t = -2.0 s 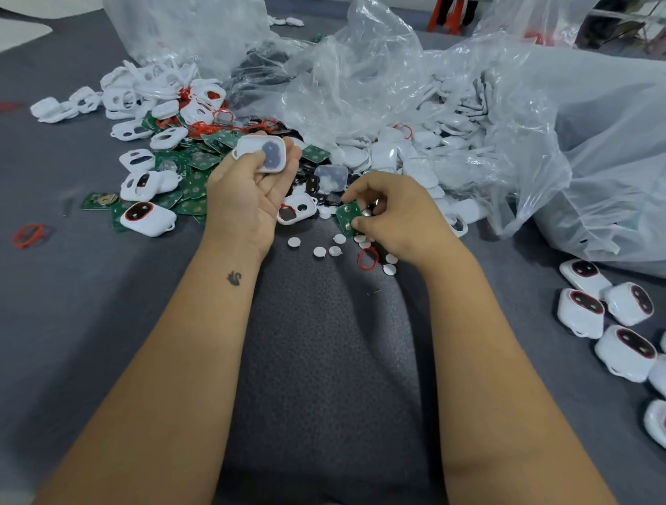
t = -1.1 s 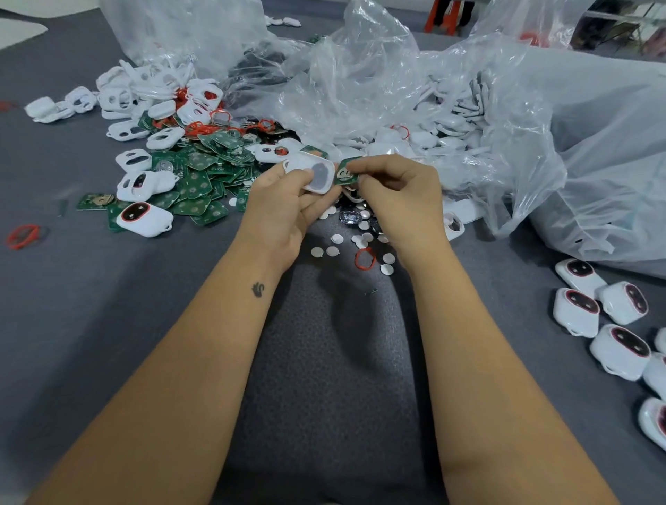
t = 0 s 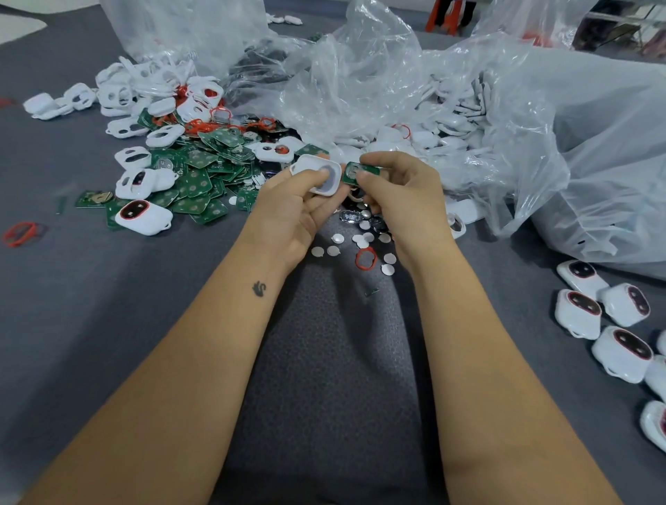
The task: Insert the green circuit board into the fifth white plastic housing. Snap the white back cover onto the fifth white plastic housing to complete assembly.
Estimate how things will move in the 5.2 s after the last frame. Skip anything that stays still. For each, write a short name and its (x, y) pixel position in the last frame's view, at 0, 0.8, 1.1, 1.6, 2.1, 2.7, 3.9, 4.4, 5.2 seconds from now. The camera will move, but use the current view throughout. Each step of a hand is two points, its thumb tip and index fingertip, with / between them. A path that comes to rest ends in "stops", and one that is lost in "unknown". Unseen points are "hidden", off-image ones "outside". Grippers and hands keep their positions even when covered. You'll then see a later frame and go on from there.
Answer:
green circuit board: (360, 174) (337, 177) (337, 179) (335, 181) (324, 175) (310, 168) (324, 174) (325, 171) (313, 167)
white back cover: hidden hidden hidden hidden hidden (417, 169) (392, 175) (362, 178) (334, 183)
left hand: (327, 175)/(331, 165) (301, 159)/(346, 171) (303, 159)/(349, 164) (308, 160)/(350, 165) (320, 172)/(338, 169) (309, 168)/(323, 166) (321, 172)/(334, 169) (324, 169)/(334, 164) (316, 173)/(328, 171)
right hand: (357, 175)/(360, 161) (334, 183)/(335, 171) (333, 186)/(336, 177) (332, 188)/(333, 177) (375, 156)/(364, 132) (428, 186)/(405, 183) (386, 180)/(382, 175) (362, 182)/(348, 164) (325, 206)/(333, 173)

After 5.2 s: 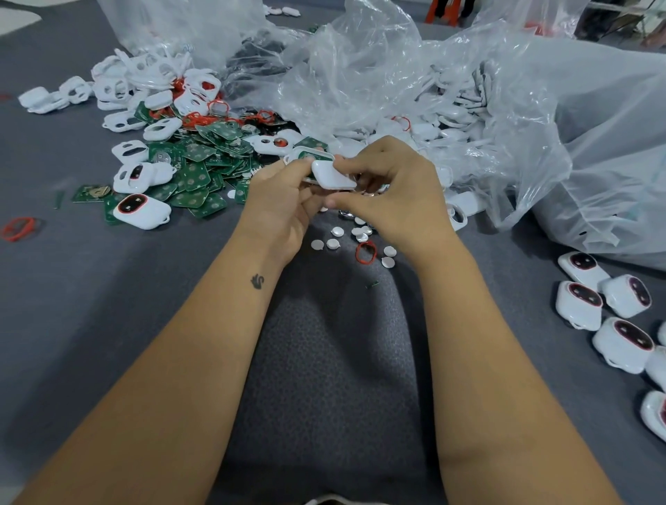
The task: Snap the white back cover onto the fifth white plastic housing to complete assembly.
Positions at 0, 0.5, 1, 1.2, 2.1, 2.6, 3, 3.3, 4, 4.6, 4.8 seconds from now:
white plastic housing with silicone pad: (310, 167) (311, 166) (325, 172) (330, 173) (331, 165) (339, 159) (335, 155) (338, 157) (342, 166) (445, 242) (482, 270)
white back cover: (333, 175) (339, 164) (334, 170) (335, 171) (334, 163) (340, 158) (336, 154) (337, 156) hidden hidden hidden
left hand: (315, 165)/(327, 163) (317, 165)/(329, 161) (300, 150)/(342, 164) (307, 152)/(350, 165) (325, 161)/(344, 160) (331, 159)/(337, 144) (327, 161)/(322, 137) (331, 158)/(332, 144) (333, 180)/(326, 142) (483, 263)/(508, 268) (507, 268)/(550, 294)
right hand: (325, 199)/(333, 165) (339, 186)/(345, 141) (331, 185)/(335, 158) (334, 187)/(337, 159) (328, 177)/(341, 140) (349, 159)/(348, 182) (356, 154)/(337, 162) (357, 153)/(341, 154) (355, 174)/(349, 148) (522, 229)/(492, 208) (541, 244)/(509, 225)

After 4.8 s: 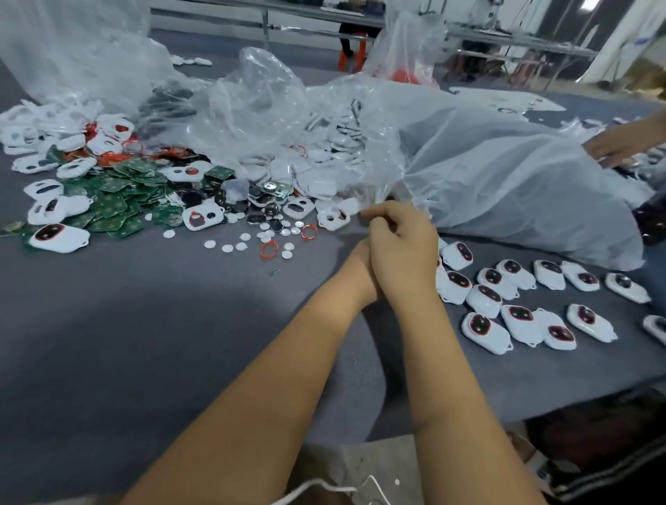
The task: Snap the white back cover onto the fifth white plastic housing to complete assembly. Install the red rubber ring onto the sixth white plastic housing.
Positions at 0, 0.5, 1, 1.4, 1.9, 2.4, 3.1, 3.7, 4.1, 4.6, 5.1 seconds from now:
white plastic housing with silicone pad: (356, 250) (430, 292) stops
white plastic housing with two holes: hidden hidden hidden hidden hidden hidden hidden hidden (156, 140) (149, 155) (141, 156)
white plastic housing with two holes: hidden hidden hidden hidden hidden hidden (63, 122) (106, 236) stops
left hand: (373, 245)/(399, 258) (193, 210)/(217, 201) (226, 192)/(226, 185) (174, 167)/(185, 193) (117, 172)/(132, 180) (25, 124)/(37, 119) (72, 121)/(70, 137) (49, 102)/(68, 130) (140, 142)/(147, 145) (136, 159)/(120, 127) (137, 166)/(115, 143)
right hand: (381, 222)/(360, 212) (261, 210)/(248, 199) (218, 158)/(209, 158) (246, 144)/(230, 120) (216, 126)/(202, 131) (160, 147)/(167, 141) (185, 155)/(180, 153) (197, 144)/(187, 145) (215, 163)/(207, 159) (210, 152)/(211, 159) (186, 196)/(179, 199)

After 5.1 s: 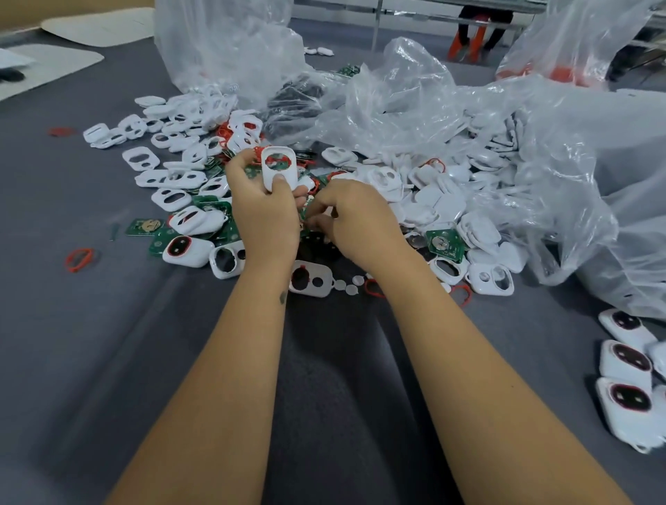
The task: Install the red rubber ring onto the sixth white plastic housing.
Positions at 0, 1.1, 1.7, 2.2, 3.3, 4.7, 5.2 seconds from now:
white plastic housing with two holes: (279, 169) hidden (382, 212) (370, 216) (353, 195) (375, 188) (370, 206)
red rubber ring: hidden (400, 199) (401, 198) (385, 197) (395, 192) (403, 192) (385, 203)
left hand: (273, 180)/(257, 153) (372, 200)/(394, 202) (393, 196)/(398, 203) (381, 203)/(394, 213) (372, 185)/(370, 183) (377, 208)/(376, 199) (371, 200)/(364, 201)
right hand: (314, 216)/(306, 218) (394, 201)/(398, 190) (403, 204)/(400, 186) (379, 218)/(389, 175) (387, 208)/(393, 182) (394, 206)/(406, 184) (375, 216)/(389, 189)

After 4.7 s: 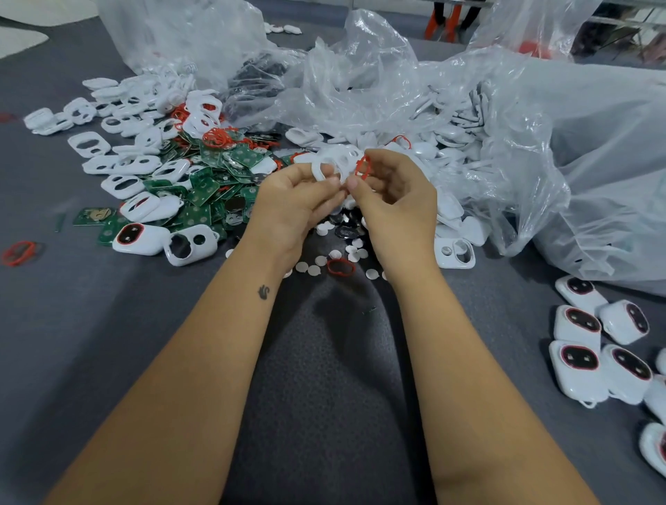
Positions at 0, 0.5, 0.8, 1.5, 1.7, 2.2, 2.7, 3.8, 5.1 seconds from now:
white plastic housing with two holes: (333, 165) (329, 183) (328, 181) (333, 181) (330, 178) (326, 176) (314, 171) (323, 182) (328, 178)
red rubber ring: (361, 168) (343, 179) (344, 183) (346, 189) (348, 186) (344, 184) (325, 173) (338, 190) (344, 187)
left hand: (337, 185)/(335, 175) (331, 178)/(323, 179) (325, 185)/(338, 177) (331, 173)/(343, 176) (342, 189)/(350, 180) (336, 184)/(347, 177) (323, 171)/(325, 163) (334, 185)/(335, 172) (329, 177)/(341, 186)
right hand: (353, 182)/(365, 159) (333, 193)/(347, 164) (336, 197)/(346, 166) (341, 202)/(347, 180) (338, 199)/(344, 177) (330, 200)/(341, 172) (346, 181)/(345, 180) (333, 203)/(339, 171) (340, 196)/(343, 184)

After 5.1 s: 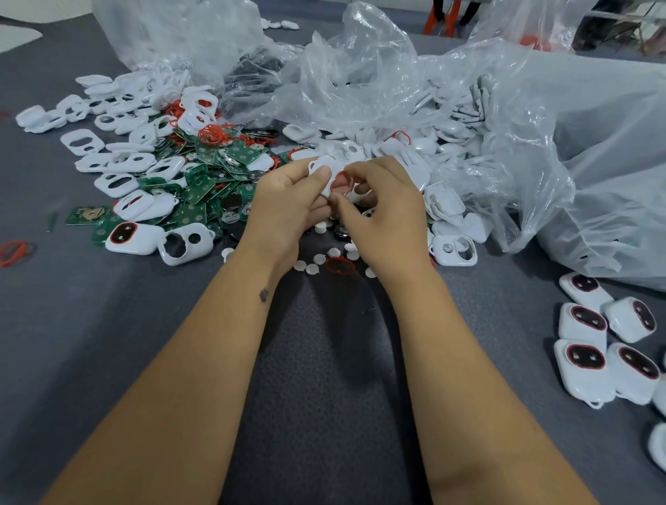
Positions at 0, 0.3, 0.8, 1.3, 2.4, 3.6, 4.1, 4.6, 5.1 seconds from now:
white plastic housing with two holes: (326, 174) (323, 171) (319, 171) (318, 165) (320, 160) (324, 170) (322, 175) (322, 177) (319, 180)
red rubber ring: (342, 183) (339, 176) (335, 178) (333, 170) (335, 166) (336, 171) (337, 183) (336, 186) (331, 189)
left hand: (327, 173)/(339, 182) (332, 180)/(340, 171) (329, 175)/(336, 170) (331, 169)/(329, 161) (334, 169)/(323, 153) (335, 176)/(336, 163) (334, 177)/(335, 173) (334, 179)/(335, 167) (330, 182)/(332, 171)
right hand: (339, 193)/(341, 180) (334, 192)/(334, 169) (322, 189)/(334, 157) (341, 175)/(340, 182) (337, 184)/(330, 181) (342, 175)/(340, 175) (348, 178)/(339, 168) (345, 186)/(342, 183) (346, 192)/(343, 198)

